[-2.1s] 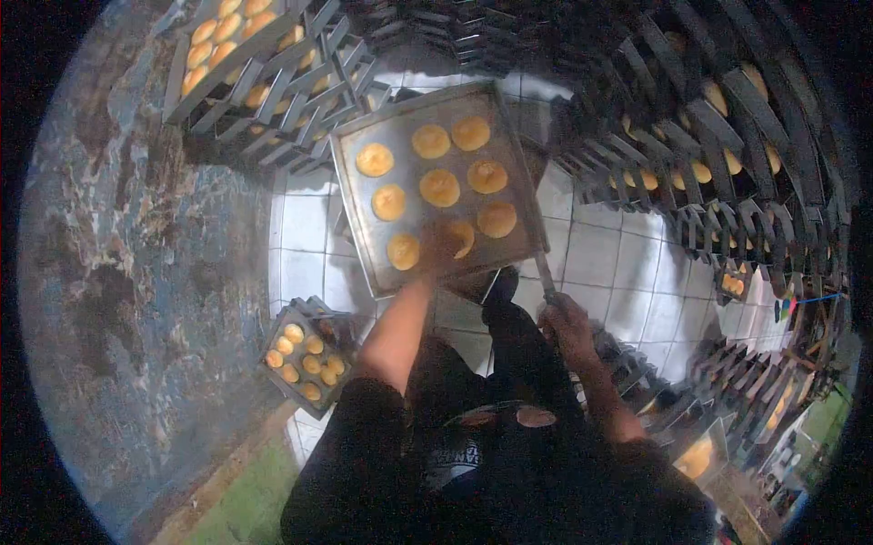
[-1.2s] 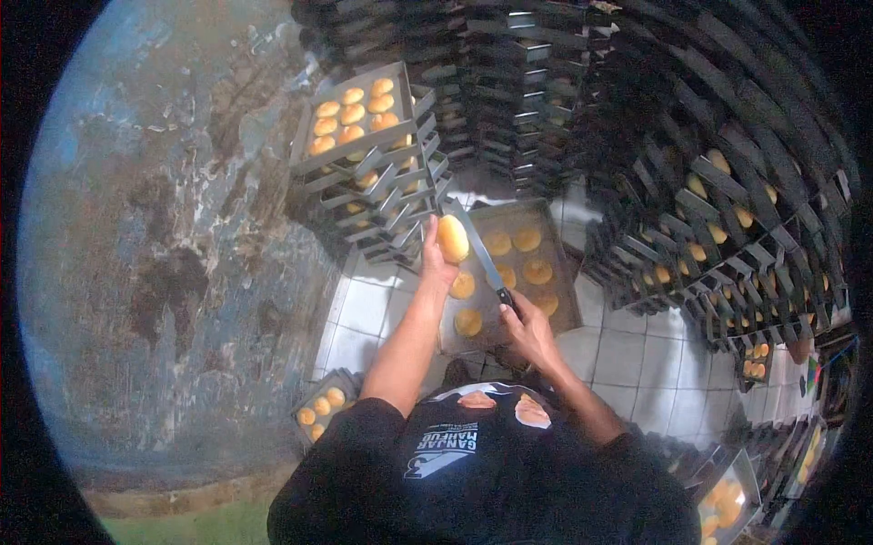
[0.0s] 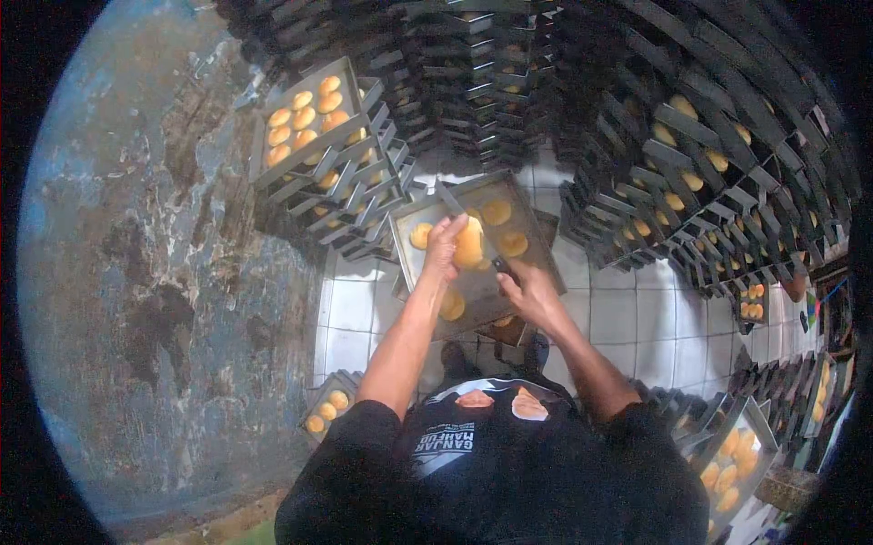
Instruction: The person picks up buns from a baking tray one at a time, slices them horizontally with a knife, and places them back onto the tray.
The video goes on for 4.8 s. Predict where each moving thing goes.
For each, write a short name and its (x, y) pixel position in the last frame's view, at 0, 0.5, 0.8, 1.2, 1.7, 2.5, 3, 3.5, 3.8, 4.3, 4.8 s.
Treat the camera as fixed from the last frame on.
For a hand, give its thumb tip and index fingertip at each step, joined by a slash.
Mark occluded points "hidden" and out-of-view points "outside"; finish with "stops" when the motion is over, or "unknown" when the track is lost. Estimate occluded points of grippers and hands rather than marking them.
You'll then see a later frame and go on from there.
long knife with black handle: (480, 238) (486, 259) (487, 261) (491, 282) (551, 362) (450, 257) (451, 268) (459, 262) (458, 265) (464, 278) (467, 260)
round golden bun: (468, 243) (462, 239) (472, 245) (481, 258) (491, 295) stops
round golden bun: (452, 305) (452, 305) (452, 305) (450, 300) (447, 292) (413, 256) (403, 238) (421, 238) (425, 254) (424, 251) (454, 250)
left hand: (464, 217)/(464, 222) (456, 211)/(456, 216) (467, 218)/(466, 224) (472, 241)/(476, 248) (463, 280)/(449, 273) (392, 241)/(409, 238) (378, 223)/(396, 221) (398, 222)/(413, 221) (402, 223)/(419, 223) (398, 231)/(417, 229) (423, 239)/(445, 235)
right hand: (502, 280)/(505, 266) (507, 295)/(509, 284) (501, 292)/(504, 279) (499, 303)/(502, 290) (567, 404)/(567, 395) (473, 298)/(472, 283) (479, 305)/(478, 288) (483, 299)/(484, 282) (485, 302)/(484, 284) (489, 315)/(489, 298) (484, 292)/(486, 276)

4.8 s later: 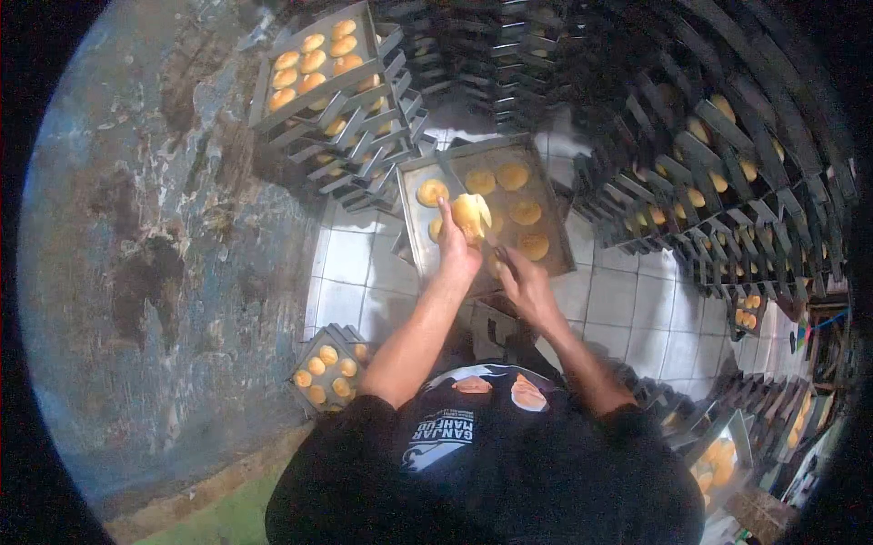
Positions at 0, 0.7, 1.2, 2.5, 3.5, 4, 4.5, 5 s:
long knife with black handle: (484, 229) (481, 249) (466, 254) (485, 208) (478, 219) (473, 208) (472, 224) (475, 239)
round golden bun: (471, 215) (461, 223) (464, 244) (455, 272) stops
round golden bun: (438, 230) (438, 230) (438, 230) (440, 203) (442, 207) (460, 217) (455, 215) (447, 212)
left hand: (436, 200)/(461, 198) (427, 213)/(453, 210) (434, 237)/(459, 235) (416, 189)/(431, 184) (428, 190)/(437, 187) (454, 198)/(463, 195) (449, 194)/(454, 189) (437, 189)/(444, 189)
right hand: (500, 266)/(503, 248) (506, 282)/(507, 266) (490, 283)/(491, 269) (507, 263)/(504, 252) (513, 268)/(509, 247) (508, 255)/(501, 239) (503, 259)/(496, 243) (504, 277)/(501, 266)

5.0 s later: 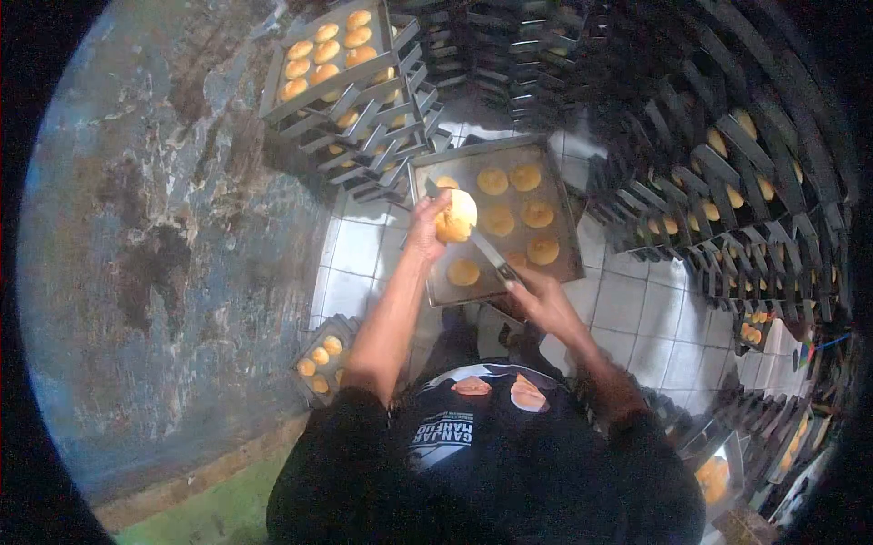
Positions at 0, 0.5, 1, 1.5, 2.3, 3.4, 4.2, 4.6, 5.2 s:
long knife with black handle: (484, 247) (486, 274) (522, 312) (511, 223) (495, 215) (507, 225) (506, 234) (505, 235) (508, 280)
round golden bun: (457, 215) (458, 230) (456, 242) stops
round golden bun: (445, 187) (445, 187) (444, 188) (463, 183) (455, 184) (461, 191) (468, 204) (470, 206) (449, 200)
left hand: (447, 193)/(455, 192) (444, 207)/(451, 209) (440, 182)/(425, 187) (452, 173)/(449, 172) (430, 166)/(448, 166) (440, 168)/(448, 169) (465, 184)/(462, 169) (464, 185)/(463, 174) (436, 183)/(439, 184)
right hand: (511, 288)/(509, 275) (506, 309)/(505, 304) (533, 355)/(532, 348) (524, 281)/(521, 287) (519, 272)/(519, 256) (534, 266)/(531, 258) (541, 271)/(540, 256) (536, 271)/(532, 251) (534, 323)/(536, 333)

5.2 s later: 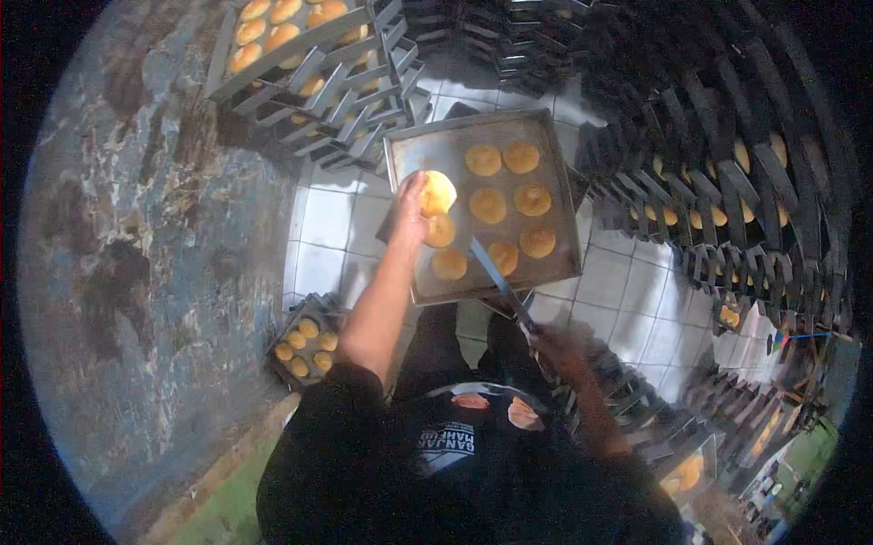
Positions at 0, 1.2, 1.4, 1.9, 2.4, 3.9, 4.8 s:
long knife with black handle: (503, 287) (547, 242) (531, 245) (523, 237) (546, 233) (521, 217) (541, 304)
round golden bun: (488, 206) (482, 198) (462, 194) (482, 214) (499, 202) (519, 221) (486, 207)
left hand: (420, 172)/(423, 172) (468, 180)/(476, 179) (429, 177)/(452, 168) (458, 196)/(468, 183) (482, 187)/(488, 177) (529, 214)/(522, 197) (477, 185)/(472, 185)
right hand: (532, 339)/(532, 346) (561, 307)/(556, 301) (554, 320)/(547, 297) (543, 308)/(539, 281) (564, 303)/(558, 283) (547, 278)/(543, 261) (551, 355)/(548, 356)

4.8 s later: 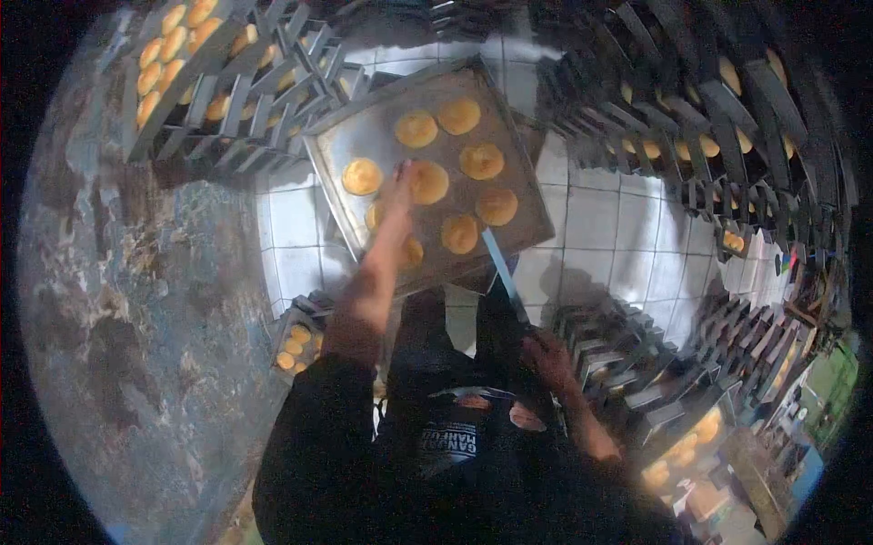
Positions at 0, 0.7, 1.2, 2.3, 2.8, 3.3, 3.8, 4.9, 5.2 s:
long knife with black handle: (507, 282) (566, 275) (471, 211) (424, 268) (424, 270) (437, 271) (458, 283) (558, 301) (566, 275)
round golden bun: (496, 206) (515, 212) (396, 193) (378, 258) (407, 261) (410, 253) (419, 235) (512, 217) (512, 217)
round golden bun: (482, 161) (482, 161) (482, 161) (482, 161) (482, 161) (482, 161) (482, 161) (490, 161) (510, 168)
left hand: (405, 164)/(405, 162) (531, 229)/(510, 201) (347, 176)/(386, 158) (346, 229)/(363, 203) (394, 236)/(403, 202) (395, 216)/(404, 196) (400, 195)/(401, 181) (493, 153)/(470, 150) (527, 167)/(502, 148)
right hand: (527, 339)/(526, 338) (572, 336)/(567, 334) (508, 296)/(502, 266) (484, 344)/(475, 303) (483, 340)/(469, 303) (489, 338)/(480, 303) (498, 335)/(491, 305) (573, 362)/(566, 364) (577, 336)/(573, 327)

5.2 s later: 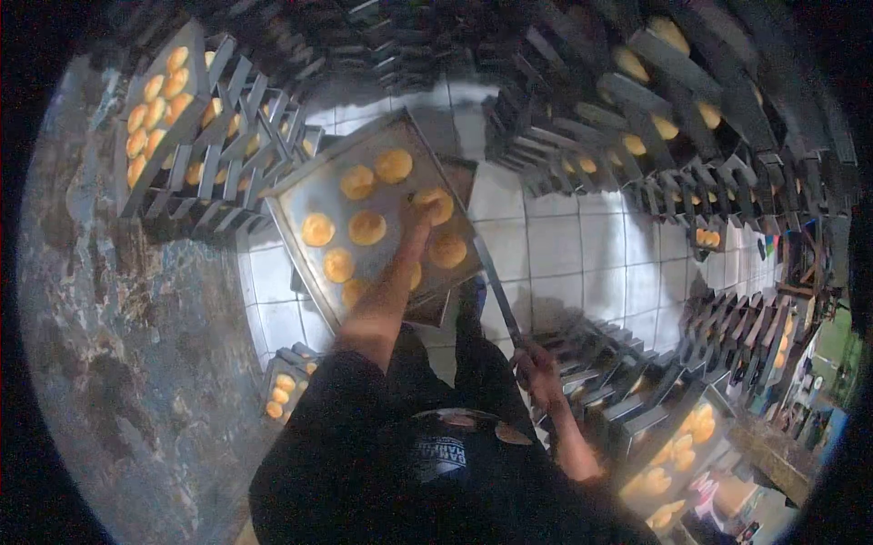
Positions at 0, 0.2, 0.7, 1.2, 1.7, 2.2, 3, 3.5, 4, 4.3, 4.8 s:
long knife with black handle: (499, 296) (466, 246) (356, 273) (371, 279) (382, 259) (368, 259) (392, 265) (403, 246) (496, 321) (498, 324) (431, 228)
round golden bun: (434, 206) (408, 206) (308, 216) (319, 224) (349, 242) (373, 242) (391, 244) (414, 236) (423, 210) stops
round golden bun: (394, 165) (394, 165) (394, 165) (394, 165) (394, 165) (394, 165) (394, 165) (394, 165) (394, 165) (398, 165) (369, 179)
left hand: (446, 202)/(425, 189) (386, 203)/(392, 190) (263, 217)/(292, 200) (282, 218)/(296, 210) (318, 235)/(332, 224) (355, 235)/(359, 224) (376, 230)/(376, 226) (395, 217)/(400, 216) (397, 188)/(388, 178) (402, 160)/(387, 146) (345, 172)/(354, 166)
right hand: (518, 352)/(515, 345) (488, 314)/(484, 301) (400, 340)/(397, 323) (407, 342)/(413, 320) (429, 338)/(430, 318) (417, 323)/(421, 319) (430, 319)/(429, 298) (430, 296)/(427, 280) (523, 372)/(522, 371) (515, 372)/(516, 370) (466, 310)/(461, 299)

